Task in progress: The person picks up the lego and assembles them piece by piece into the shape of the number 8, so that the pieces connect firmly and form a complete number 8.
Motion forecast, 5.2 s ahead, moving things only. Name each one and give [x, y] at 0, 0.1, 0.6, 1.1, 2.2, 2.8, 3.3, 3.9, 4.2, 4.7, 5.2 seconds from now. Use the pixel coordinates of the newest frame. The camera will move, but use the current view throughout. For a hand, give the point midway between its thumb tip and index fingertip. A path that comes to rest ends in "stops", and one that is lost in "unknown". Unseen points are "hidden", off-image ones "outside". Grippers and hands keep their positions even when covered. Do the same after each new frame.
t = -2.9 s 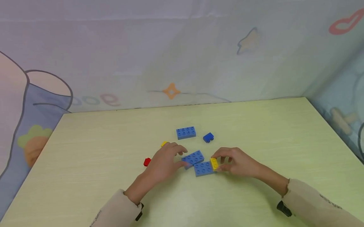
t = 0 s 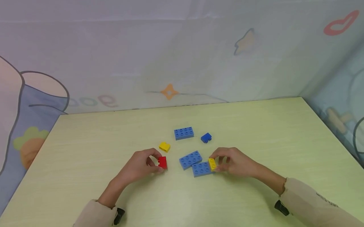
small red lego brick: [163, 163] [165, 163] [182, 164] [193, 166] [194, 166] stops
left hand: [163, 162] [166, 161] [183, 163] [193, 165] [196, 165] [197, 164] [197, 165] [197, 165] [197, 165] [188, 161] [185, 160]

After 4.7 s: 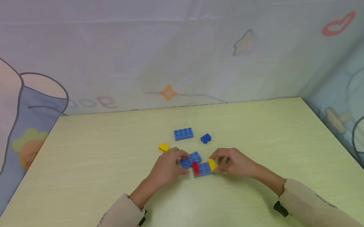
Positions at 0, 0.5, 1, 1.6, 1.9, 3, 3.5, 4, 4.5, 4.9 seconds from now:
light blue 2x4 lego brick: [191, 160] [191, 160] [190, 159] [190, 159] [190, 159] [201, 162] [203, 163] stops
left hand: [188, 161] [184, 161] [184, 162] [184, 161] [183, 161] [192, 161] [195, 163] stops

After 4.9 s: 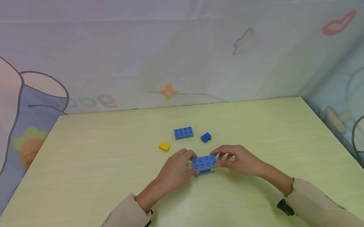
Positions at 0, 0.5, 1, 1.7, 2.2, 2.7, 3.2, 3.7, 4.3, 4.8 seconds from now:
right hand: [210, 157] [210, 157] [211, 157] [211, 157] [212, 151] [213, 144] [207, 135] [208, 139] [204, 141] [202, 142]

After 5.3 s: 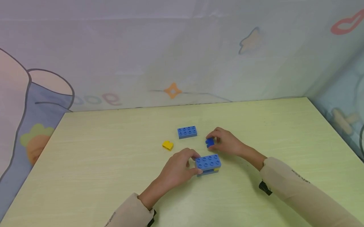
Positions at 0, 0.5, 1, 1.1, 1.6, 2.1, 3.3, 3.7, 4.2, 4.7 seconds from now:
small dark blue lego brick: [210, 143] [213, 145] [218, 145] [218, 145] [219, 146] [217, 156] stops
right hand: [205, 142] [208, 144] [213, 144] [214, 144] [215, 144] [214, 153] stops

